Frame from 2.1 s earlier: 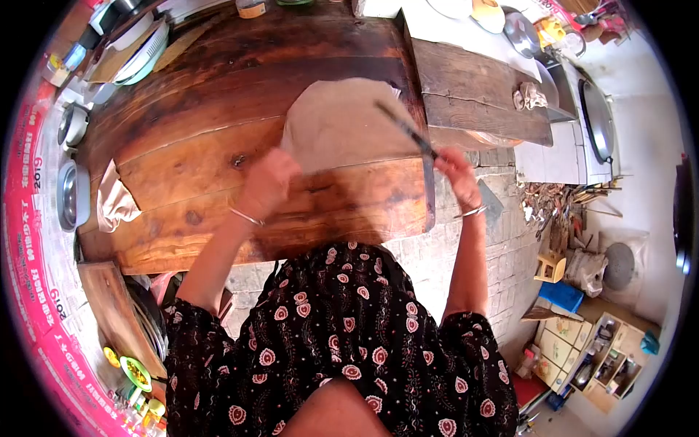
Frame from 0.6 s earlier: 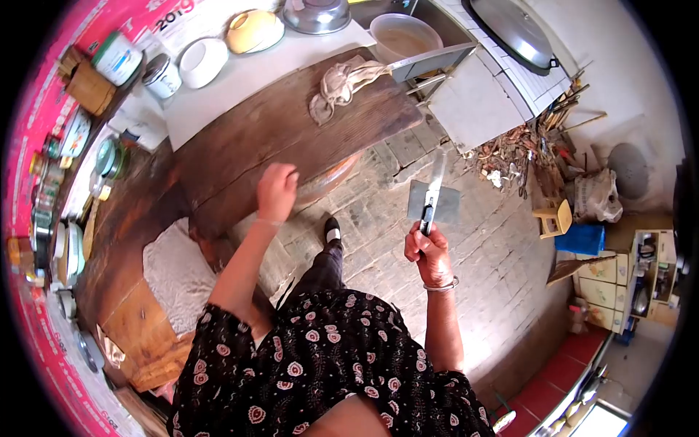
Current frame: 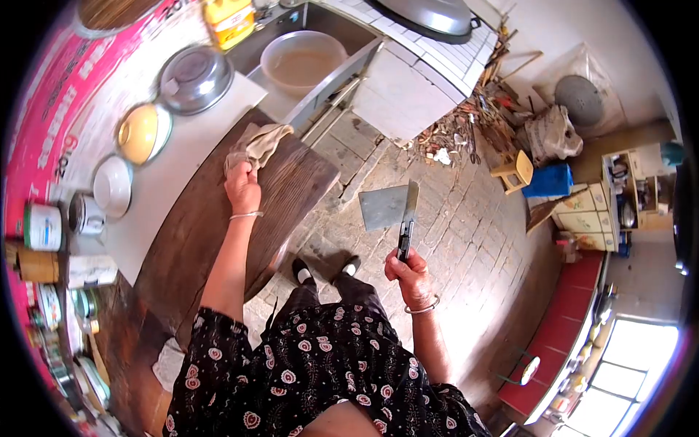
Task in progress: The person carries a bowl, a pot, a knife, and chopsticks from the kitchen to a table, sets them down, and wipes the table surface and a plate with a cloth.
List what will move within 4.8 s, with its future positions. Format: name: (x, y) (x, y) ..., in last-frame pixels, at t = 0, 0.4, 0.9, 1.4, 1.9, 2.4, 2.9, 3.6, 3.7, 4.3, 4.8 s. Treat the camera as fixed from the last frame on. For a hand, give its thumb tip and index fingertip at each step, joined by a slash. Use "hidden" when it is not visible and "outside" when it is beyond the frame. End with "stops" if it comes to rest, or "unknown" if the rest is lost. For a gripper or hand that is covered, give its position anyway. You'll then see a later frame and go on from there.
black-handled knife: (407, 222) (453, 153) (475, 122) (465, 121) (525, 107) outside (474, 11) (547, 120) (553, 153) (549, 269) (552, 311)
thin beige cloth: (258, 146) (377, 183) (447, 168) (428, 97) (464, 118) (448, 21) outside outside outside hidden hidden
left hand: (252, 168)/(251, 169) (418, 170)/(420, 169) (484, 138)/(483, 140) (468, 48)/(468, 49) (455, 64)/(451, 61) outside outside (486, 103)/(486, 105) (495, 129)/(496, 132) (509, 189)/(508, 191) (542, 248)/(541, 250)
right hand: (392, 258)/(393, 258) (442, 183)/(433, 178) (485, 151)/(478, 141) (479, 137)/(478, 134) (528, 121)/(528, 118) (524, 17)/(523, 16) (478, 24)/(479, 23) (552, 129)/(537, 123) (557, 163)/(543, 154) (548, 274)/(544, 265) (550, 314)/(549, 305)

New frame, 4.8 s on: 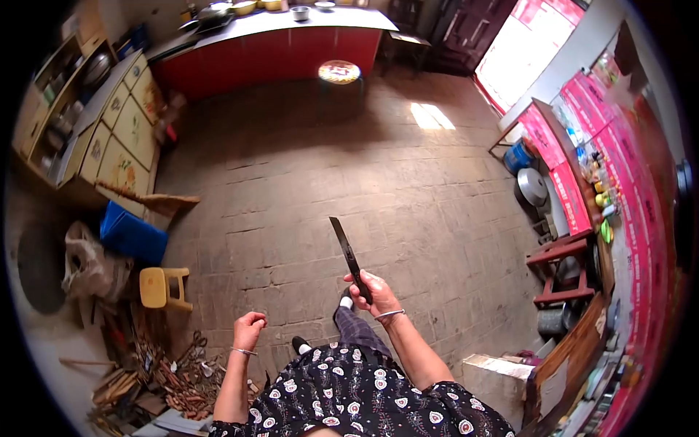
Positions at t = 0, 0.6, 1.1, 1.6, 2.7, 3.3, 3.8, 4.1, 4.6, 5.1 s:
black-handled knife: (351, 259) (419, 151) (404, 73) (433, 64) (429, 27) (426, 18) (403, 10) (387, 2) (375, 0) (355, 6)
small steel pot with handle: (300, 13) (300, 13) (300, 13) (300, 13) (300, 13) (300, 13) (300, 13) (301, 13) (309, 14) (341, 14)
left hand: (262, 322)/(264, 318) (319, 237)/(320, 236) (310, 160)/(312, 160) (347, 112)/(347, 114) (370, 55)/(370, 56) (375, 36)/(374, 37) (334, 11)/(333, 14) (306, 9)/(306, 14) (311, 12)/(312, 13) (336, 12)/(336, 14)
right hand: (364, 270)/(348, 278) (415, 170)/(413, 176) (392, 82)/(387, 88) (418, 68)/(413, 71) (420, 29)/(417, 32) (420, 21)/(417, 23) (400, 13)/(398, 15) (384, 5)/(383, 7) (372, 3)/(372, 5) (356, 7)/(354, 8)

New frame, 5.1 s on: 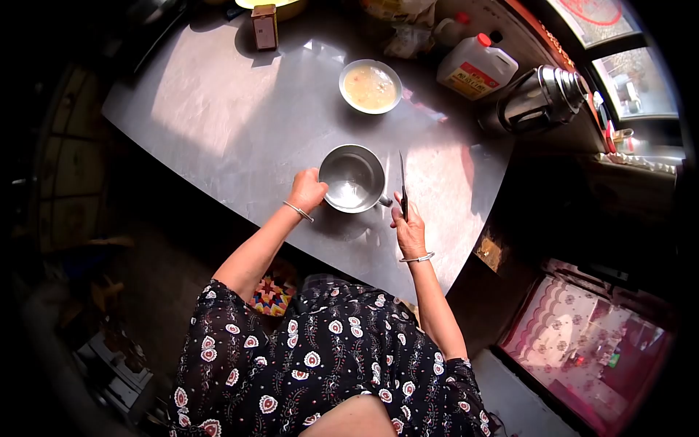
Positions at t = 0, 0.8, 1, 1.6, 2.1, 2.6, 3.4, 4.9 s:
black-handled knife: (403, 188) (391, 216) (405, 207) (454, 275) (480, 353) (488, 388) (521, 395) outside
small steel pot with handle: (352, 178) (361, 210) (373, 201) (431, 257) (478, 331) (494, 369) (528, 378) (502, 429)
white bowl of yellow soup: (370, 86) (347, 98) (353, 93) (381, 157) (446, 245) (496, 319) (544, 345) (534, 388)
left hand: (321, 185)/(322, 184) (348, 114)/(346, 100) (353, 109)/(351, 93) (378, 190)/(380, 161) (440, 275)/(450, 255) (498, 341)/(505, 329) (554, 351)/(554, 344) (543, 385)/(539, 387)
right hand: (392, 209)/(395, 195) (386, 241)/(380, 244) (400, 229)/(395, 232) (441, 296)/(433, 296) (467, 360)/(458, 362) (481, 390)/(477, 390) (521, 391)/(519, 391) (502, 431)/(501, 429)

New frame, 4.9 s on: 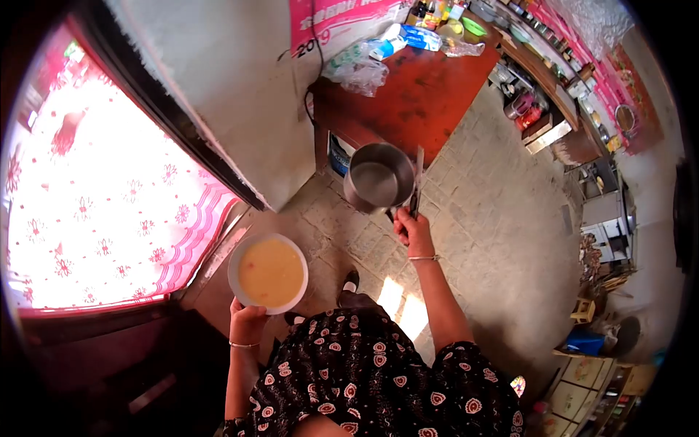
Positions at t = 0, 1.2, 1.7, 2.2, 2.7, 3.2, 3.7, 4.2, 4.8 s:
black-handled knife: (417, 184) (469, 124) (450, 115) (448, 113) (446, 111) hidden hidden hidden hidden
small steel pot with handle: (379, 178) (431, 107) (431, 107) (431, 107) (431, 107) (431, 107) hidden hidden hidden
white bowl of yellow soup: (269, 273) (376, 106) (379, 100) (377, 95) (377, 95) (377, 95) hidden hidden hidden
left hand: (260, 311)/(258, 285) (365, 115)/(365, 107) (370, 103)/(367, 100) (394, 195)/(388, 189) (485, 190)/(478, 190) (508, 153)/(505, 154) (535, 138)/(532, 139) (542, 130)/(539, 131) (556, 112)/(554, 113)
right hand: (401, 207)/(399, 218) (456, 130)/(449, 139) (447, 123)/(452, 113) (482, 173)/(483, 170) (530, 207)/(528, 206) (555, 191)/(552, 191) (562, 191)/(559, 191) (578, 155)/(575, 155) (579, 147)/(578, 147)

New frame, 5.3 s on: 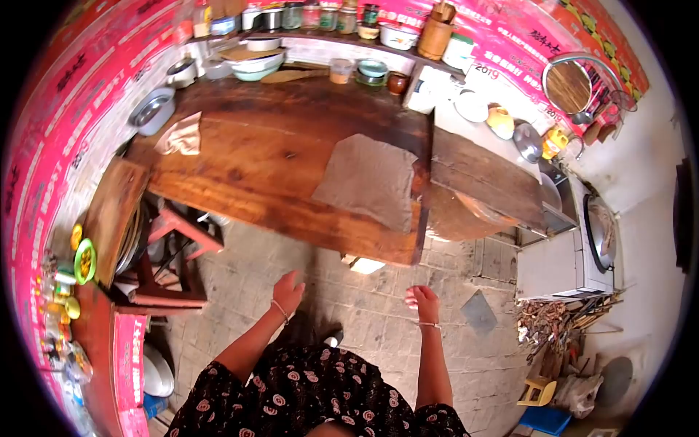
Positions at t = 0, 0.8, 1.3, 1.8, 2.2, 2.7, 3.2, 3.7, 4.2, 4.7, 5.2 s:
pair of wooden chopsticks: hidden hidden hidden hidden hidden hidden (451, 15) (446, 19) (386, 89) (317, 194) (189, 353)
left hand: (302, 285)/(296, 273) (356, 145)/(349, 132) (363, 144)/(356, 129) stops
right hand: (415, 289)/(411, 288) (444, 125)/(442, 125) (461, 46)/(459, 45) (447, 16)/(451, 16) (444, 14)/(447, 14) (443, 17)/(446, 16) (449, 11)/(454, 12) (455, 4)/(454, 5) (381, 91)/(379, 101) (355, 116)/(359, 130) (242, 357)/(240, 357)

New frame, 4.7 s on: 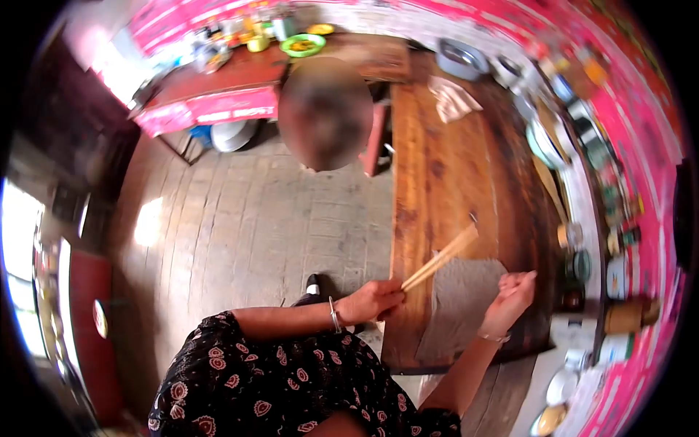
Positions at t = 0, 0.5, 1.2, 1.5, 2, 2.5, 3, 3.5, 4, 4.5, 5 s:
pair of wooden chopsticks: (437, 260) (250, 165) (161, 167) (165, 134) (136, 115) (145, 106) (149, 102) (147, 96) (154, 94) (157, 95) (132, 105)
left hand: (402, 297)/(401, 306) (248, 201)/(255, 202) (141, 164)/(146, 162) (140, 152)/(145, 147) (118, 146)/(124, 142) (117, 135)/(122, 134) (111, 137)/(114, 136) (112, 119)/(115, 118) (128, 107)/(129, 108) stops
right hand: (527, 273)/(514, 282) (258, 216)/(258, 215) (186, 165)/(190, 167) (184, 116)/(189, 119) (137, 106)/(135, 114) (139, 107)/(142, 110) (143, 101)/(148, 100) (142, 102)/(147, 99) (153, 96)/(155, 92) (154, 97)/(156, 98) (134, 102)/(135, 105)

